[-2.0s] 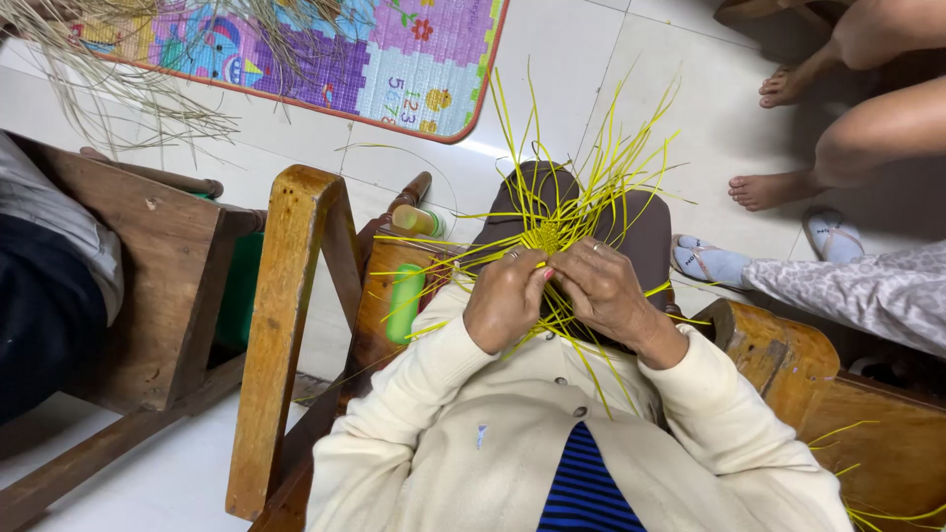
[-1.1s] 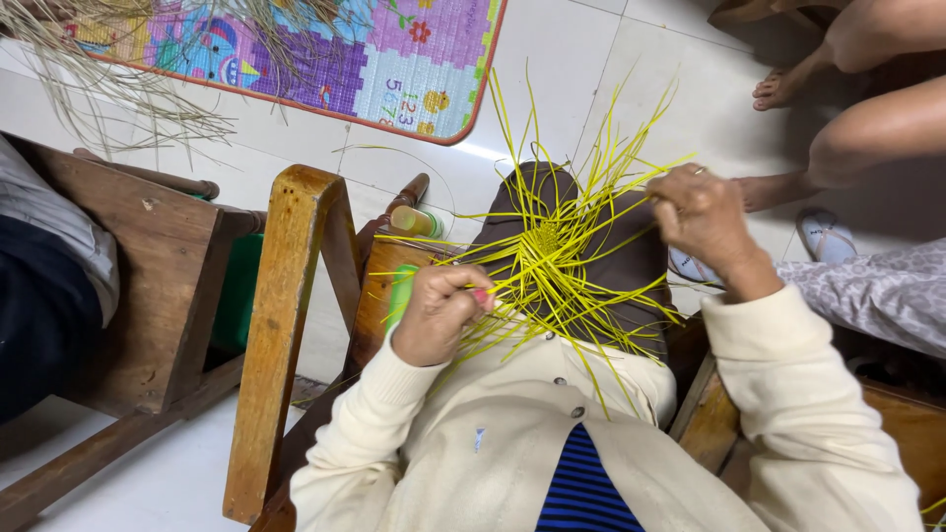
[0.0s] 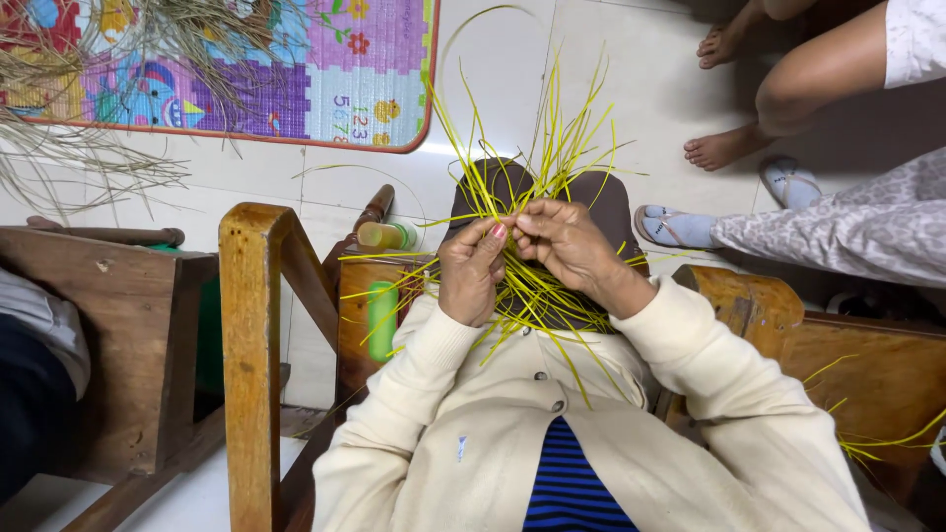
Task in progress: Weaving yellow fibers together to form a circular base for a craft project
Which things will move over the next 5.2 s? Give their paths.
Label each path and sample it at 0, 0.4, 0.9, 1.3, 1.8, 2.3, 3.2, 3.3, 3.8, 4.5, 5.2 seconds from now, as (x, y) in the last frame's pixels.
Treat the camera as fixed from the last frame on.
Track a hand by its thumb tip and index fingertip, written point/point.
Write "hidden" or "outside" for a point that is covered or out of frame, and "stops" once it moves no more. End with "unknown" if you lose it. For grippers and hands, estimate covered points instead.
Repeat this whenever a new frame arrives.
yellow woven fiber base: (516, 251) (516, 251) (516, 251) (516, 251) (516, 251) (516, 251) (499, 236) (499, 236) (499, 237) (506, 233) (537, 240)
long yellow fiber strand: (508, 219) (509, 219) (509, 225) (557, 211) (558, 181) (510, 226) (521, 196) (492, 209) hidden hidden hidden
left hand: (502, 228)/(510, 216) (502, 224)/(507, 217) (508, 231)/(518, 228) (515, 284)/(528, 294) (482, 291)/(477, 273) (500, 224)/(524, 237) (447, 225)/(450, 233) (461, 225)/(458, 231) (482, 229)/(485, 232) (489, 213)/(488, 214) (509, 224)/(513, 223)
right hand: (519, 218)/(519, 215) (520, 216)/(521, 216) (516, 223)/(518, 225) (595, 124)/(598, 127) (632, 95)/(629, 93) (520, 211)/(517, 210) (618, 157)/(604, 146) (586, 164)/(582, 148) (500, 254)/(496, 259) (475, 302)/(470, 314) unknown

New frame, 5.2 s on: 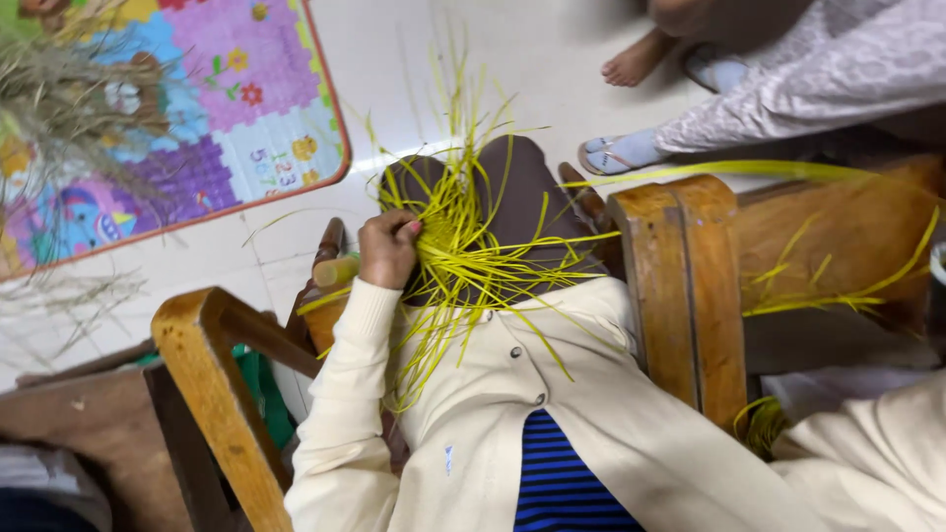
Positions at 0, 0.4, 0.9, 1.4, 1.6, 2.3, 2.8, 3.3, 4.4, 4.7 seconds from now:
yellow woven fiber base: (440, 229) (436, 226) (426, 234) (413, 246) (411, 248) (421, 246) (410, 252) (409, 247) (423, 246) (421, 244)
left hand: (417, 221)/(420, 218) (415, 229)/(415, 226) (404, 232)/(398, 244) (389, 251)/(373, 270) (389, 255)/(396, 262) (396, 254)/(401, 260) (398, 259)/(404, 261) (398, 255)/(407, 257) (415, 247)/(411, 251) (411, 244)/(412, 251)

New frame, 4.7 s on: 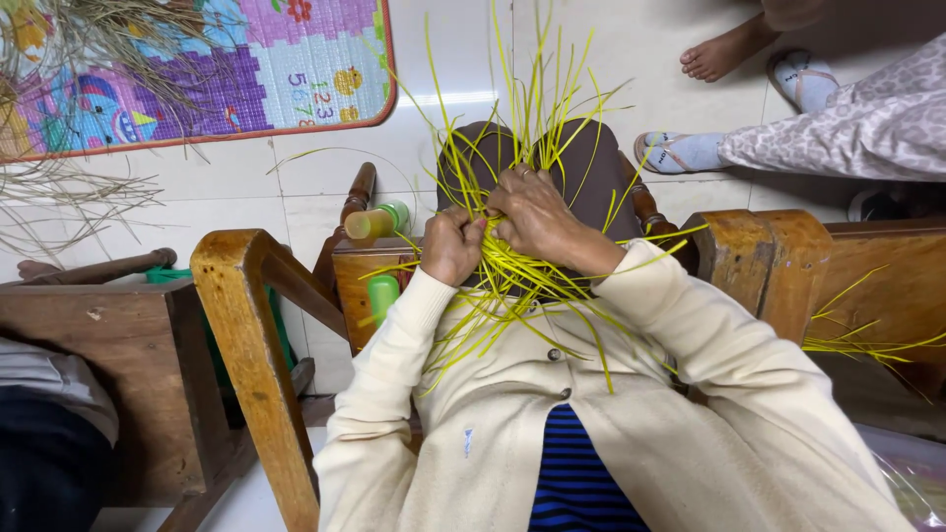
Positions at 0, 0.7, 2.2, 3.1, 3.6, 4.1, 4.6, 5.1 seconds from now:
yellow woven fiber base: (494, 225) (501, 224) (487, 233) (489, 224) (494, 209) (498, 204) (500, 206) (487, 228)
left hand: (480, 221)/(478, 228) (474, 214)/(482, 219) (468, 231)/(479, 231) (469, 228)/(473, 234) (466, 216)/(470, 232) (470, 208)/(473, 227) (477, 206)/(474, 226) (461, 226)/(469, 225)
right hand: (494, 229)/(493, 217) (511, 274)/(510, 269) (474, 213)/(470, 212) (487, 246)/(504, 250) (501, 245)/(499, 242) (490, 227)/(496, 233) (502, 233)/(506, 249) (469, 214)/(452, 211)

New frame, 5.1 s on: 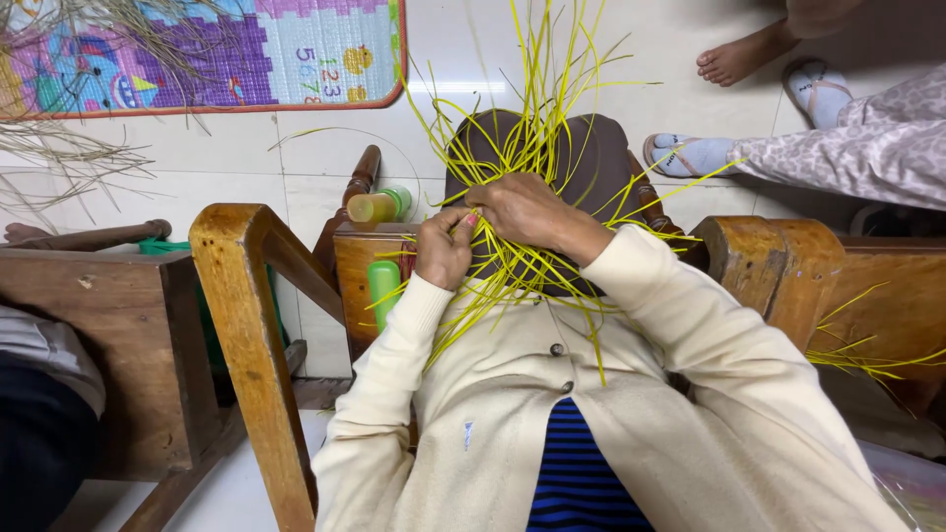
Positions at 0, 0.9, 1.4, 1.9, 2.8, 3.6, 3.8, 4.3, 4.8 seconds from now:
yellow woven fiber base: (498, 219) (514, 195) (512, 201) (511, 201) (512, 202) (505, 207) (504, 209) (509, 218) (508, 219)
left hand: (471, 215)/(479, 214) (497, 200)/(492, 208) (482, 185)/(484, 197) (374, 83)/(381, 80) (489, 217)/(484, 214) (486, 213)/(491, 210) (489, 217)/(492, 215) (491, 221)/(493, 225) (494, 223)/(493, 230)
right hand: (481, 203)/(464, 199) (517, 244)/(519, 234) (518, 249)/(520, 246) (523, 256)/(519, 249) (514, 251)/(517, 248) (515, 216)/(521, 228) (516, 216)/(516, 229) (492, 181)/(494, 185) (506, 174)/(514, 190)

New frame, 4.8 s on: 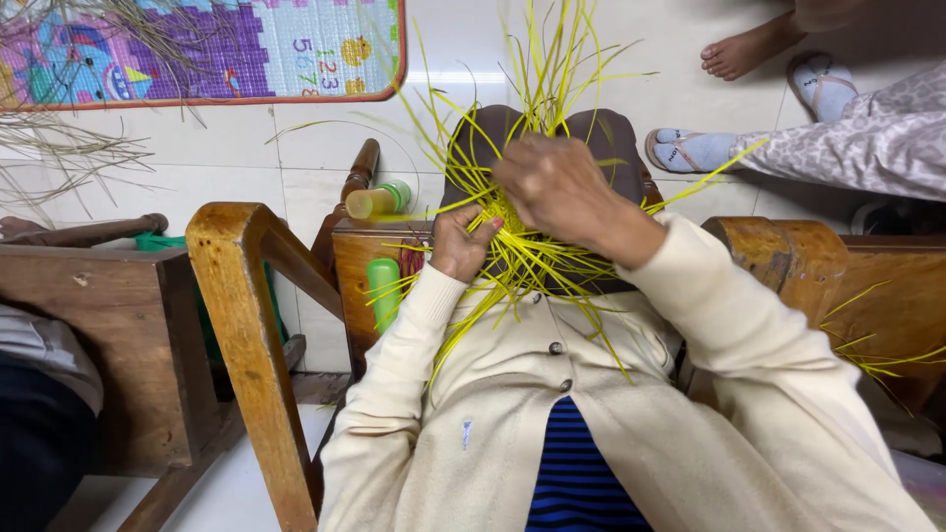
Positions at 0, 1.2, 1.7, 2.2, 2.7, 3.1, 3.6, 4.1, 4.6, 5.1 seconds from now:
yellow woven fiber base: (508, 219) (514, 204) (509, 203) (510, 199) (517, 209) (547, 212) (539, 211) (538, 198) (531, 199) (536, 204)
left hand: (494, 222)/(493, 230) (489, 204)/(489, 223) (440, 151)/(439, 169) (496, 226)/(492, 232) (512, 229)/(497, 231) (538, 232)/(521, 237) (525, 230)/(515, 238) (531, 217)/(509, 217) (522, 218)/(502, 219) (523, 224)/(507, 227)
right hand: (507, 175)/(516, 191) (512, 260)/(521, 243) (525, 264)/(522, 246) (521, 260)/(518, 249) (586, 310)/(584, 273) (890, 398)/(888, 394) (907, 467)/(885, 467) (799, 470)/(809, 480) (791, 467)/(789, 467) (805, 470)/(805, 483)

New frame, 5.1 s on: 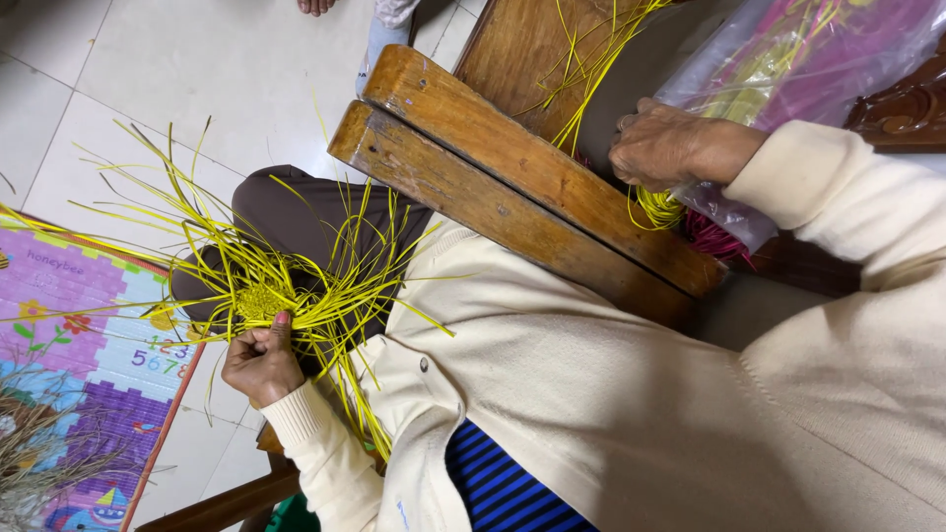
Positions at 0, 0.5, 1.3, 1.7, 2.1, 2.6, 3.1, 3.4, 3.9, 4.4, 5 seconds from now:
yellow woven fiber base: (259, 303) (260, 305) (238, 307) (173, 350) stops
long yellow fiber strand: hidden (625, 191) (461, 252) (135, 400) (172, 319) (214, 261) (197, 319) (211, 311) (163, 253) (196, 266) (46, 279)
left hand: (283, 315)/(271, 335) (284, 312)/(273, 333) (242, 335)/(249, 334) (154, 395)/(169, 378) (212, 405)/(219, 390) (195, 516)/(189, 506) (189, 357)/(154, 335) (227, 326)/(220, 313) outside/(1, 528) outside (138, 329)/(136, 325)
right hand: (649, 173)/(656, 184) (626, 180)/(632, 189) (381, 239)/(367, 244) (123, 405)/(121, 398) (146, 235)/(145, 239) outside/(221, 8) (197, 287)/(203, 289) (205, 299)/(218, 300) outside outside (152, 274)/(156, 281)

